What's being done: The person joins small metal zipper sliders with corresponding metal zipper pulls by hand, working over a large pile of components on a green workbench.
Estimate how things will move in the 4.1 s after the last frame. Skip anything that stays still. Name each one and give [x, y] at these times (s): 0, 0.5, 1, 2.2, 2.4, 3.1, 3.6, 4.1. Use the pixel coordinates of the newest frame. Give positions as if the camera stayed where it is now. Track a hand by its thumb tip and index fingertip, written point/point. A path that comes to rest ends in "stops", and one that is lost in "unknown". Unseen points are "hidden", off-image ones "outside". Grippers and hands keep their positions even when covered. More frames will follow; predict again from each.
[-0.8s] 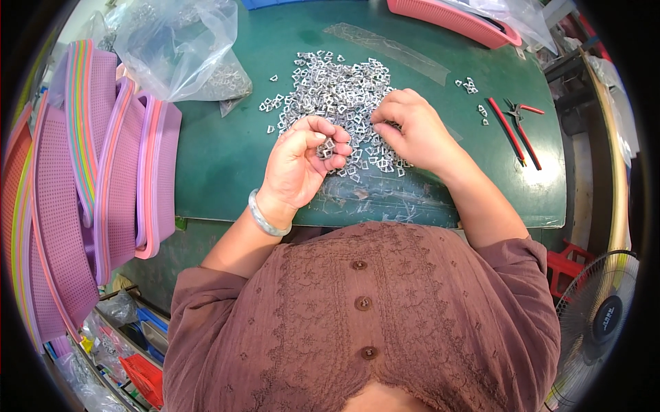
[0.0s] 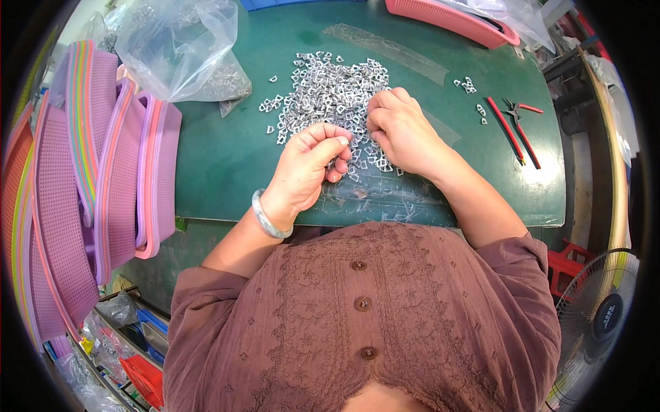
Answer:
small silver zipper pull: hidden [354, 129] [358, 131] [345, 132] [338, 139] hidden hidden hidden
left hand: [343, 138]/[350, 138] [356, 138]/[357, 142] [351, 135]/[354, 137] [338, 129]/[343, 131] [331, 131]/[338, 128] [354, 135]/[360, 141] [351, 134]/[353, 138] [349, 134]/[355, 140]
right hand: [377, 132]/[375, 128] [367, 132]/[357, 123] [366, 130]/[362, 135] [385, 103]/[379, 99] [394, 117]/[390, 112] [372, 135]/[371, 129] [370, 132]/[366, 115] [368, 127]/[366, 135]

